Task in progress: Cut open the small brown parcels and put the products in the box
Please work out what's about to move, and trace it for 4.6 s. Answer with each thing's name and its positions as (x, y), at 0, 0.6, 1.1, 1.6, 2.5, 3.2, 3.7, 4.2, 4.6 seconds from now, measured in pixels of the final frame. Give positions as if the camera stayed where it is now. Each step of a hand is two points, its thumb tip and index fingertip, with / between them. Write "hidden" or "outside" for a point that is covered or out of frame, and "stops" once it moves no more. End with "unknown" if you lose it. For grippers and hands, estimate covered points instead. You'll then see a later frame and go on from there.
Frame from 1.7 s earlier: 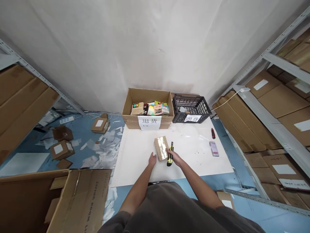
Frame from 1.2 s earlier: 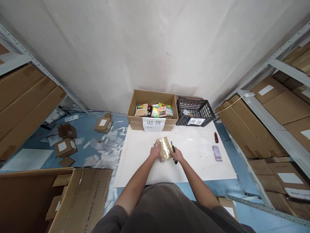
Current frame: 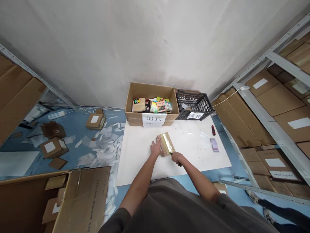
small brown taped parcel: (166, 144) (166, 147) (160, 151) (161, 150) (161, 150) (161, 152) (161, 151) (162, 151) (156, 152)
yellow and black utility knife: (175, 159) (178, 152) (175, 150) (176, 151) (176, 158) (188, 154) (172, 150) (175, 161) (172, 147)
left hand: (164, 154)/(162, 139) (172, 159)/(171, 147) (167, 160)/(167, 151) (167, 160)/(167, 151) (165, 152)/(162, 142) (165, 149)/(163, 144) (162, 153)/(157, 148) (160, 160)/(166, 155) (161, 161)/(163, 153)
right hand: (169, 160)/(171, 160) (172, 148)/(177, 150) (173, 146)/(173, 148) (176, 149)/(176, 147) (177, 157)/(175, 160) (185, 155)/(187, 155) (167, 146)/(170, 148) (169, 157)/(172, 157) (166, 148)/(169, 147)

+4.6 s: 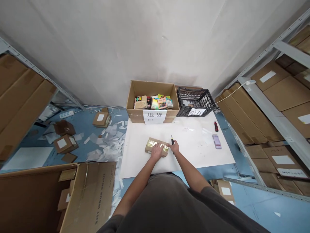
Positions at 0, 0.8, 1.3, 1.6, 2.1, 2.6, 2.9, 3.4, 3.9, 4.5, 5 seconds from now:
yellow and black utility knife: (173, 143) (173, 148) (177, 155) (180, 160) (173, 158) (170, 156) (182, 153) (182, 153) (185, 149) stops
left hand: (162, 156)/(164, 148) (162, 156)/(162, 145) (162, 157)/(163, 147) (162, 157)/(163, 148) (162, 148)/(159, 140) (162, 147)/(159, 142) (163, 148)/(159, 143) (164, 148)/(159, 144) (164, 148)/(159, 144) (146, 150)/(143, 145) (154, 155)/(152, 151)
right hand: (167, 144)/(170, 143) (172, 151)/(174, 150) (171, 154)/(174, 155) (175, 159)/(178, 160) (174, 155)/(171, 157) (168, 155)/(169, 151) (179, 154)/(180, 151) (182, 148)/(181, 152) (177, 151)/(179, 147) (161, 143)/(165, 139) (159, 152)/(162, 142)

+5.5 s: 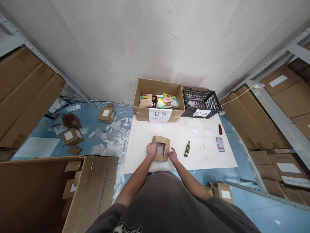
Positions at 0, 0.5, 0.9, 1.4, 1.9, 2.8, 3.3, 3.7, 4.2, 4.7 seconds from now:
small brown taped parcel: (160, 148) (158, 151) (158, 150) (151, 145) (150, 144) (151, 144) (150, 144) (149, 145) (144, 143) (143, 144)
white translucent wrapping bag: (160, 149) (160, 149) (160, 149) (160, 149) (160, 149) (148, 151) (148, 150) (147, 148) (159, 138) (170, 149)
left hand: (155, 149)/(154, 141) (156, 162)/(155, 144) (155, 162)/(155, 161) (148, 158)/(148, 158) (147, 158)/(147, 158) (145, 158)/(146, 158) (145, 158)/(146, 158) (144, 158)/(145, 158) (139, 155)/(139, 155) (138, 157)/(137, 150)

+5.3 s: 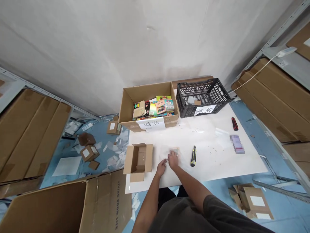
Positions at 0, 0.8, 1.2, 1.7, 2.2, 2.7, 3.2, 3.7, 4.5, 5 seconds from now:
white translucent wrapping bag: (173, 157) (193, 158) (187, 164) stops
orange product pack with colorful picture: hidden (171, 152) (172, 154) (172, 145) (175, 131) (166, 132) (164, 130) (166, 134) (158, 125) (145, 110)
left hand: (164, 165)/(165, 158) (174, 160)/(170, 157) (173, 161)/(171, 158) (172, 160)/(166, 144) (169, 149)/(165, 137) (158, 154)/(155, 133) (165, 151)/(159, 134) (157, 156)/(154, 134) (149, 134)/(145, 123) (136, 114)/(131, 107)
right hand: (168, 160)/(168, 157) (205, 160)/(205, 160) (187, 157)/(187, 154) (185, 154)/(180, 141) (182, 150)/(181, 131) (174, 153)/(174, 133) (166, 155)/(162, 140) (169, 153)/(169, 134) (162, 126)/(161, 118) (150, 109)/(153, 100)

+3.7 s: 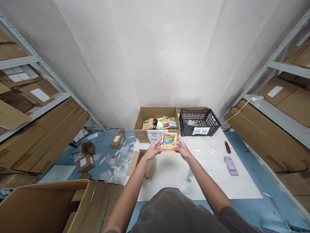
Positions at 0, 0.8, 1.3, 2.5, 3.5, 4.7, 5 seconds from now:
small brown taped parcel: (139, 164) (139, 164) (139, 164) (139, 164) (144, 166) (151, 162) (163, 155)
white translucent wrapping bag: (184, 179) (184, 179) (184, 179) (188, 179) (142, 162) (146, 162) (162, 156)
orange product pack with colorful picture: (169, 143) (162, 136) (153, 125) stops
left hand: (164, 148)/(162, 136) (157, 137)/(155, 130) (148, 124)/(145, 119) (179, 181)/(181, 180) (131, 179)/(134, 173) (138, 176)/(141, 174) (154, 170)/(156, 169)
right hand: (172, 148)/(173, 137) (167, 133)/(167, 128) (160, 121)/(162, 116) (198, 179)/(196, 178) (145, 164)/(145, 162) (148, 177)/(146, 177) (164, 173)/(162, 173)

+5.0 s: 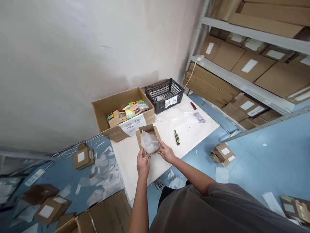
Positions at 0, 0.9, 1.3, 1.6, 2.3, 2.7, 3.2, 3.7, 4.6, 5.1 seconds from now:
small brown taped parcel: (149, 140) (224, 136) (212, 143) (212, 143) hidden hidden hidden hidden hidden hidden
white translucent wrapping bag: (150, 142) (254, 128) hidden hidden hidden hidden hidden hidden hidden hidden
left hand: (149, 157)/(150, 155) (236, 136)/(239, 135) (228, 135)/(230, 133) (213, 141)/(214, 136) outside/(146, 226) outside outside outside outside outside
right hand: (160, 153)/(158, 154) (244, 143)/(244, 139) (244, 141)/(243, 137) (228, 135)/(226, 128) (171, 189)/(162, 184) outside outside outside outside outside

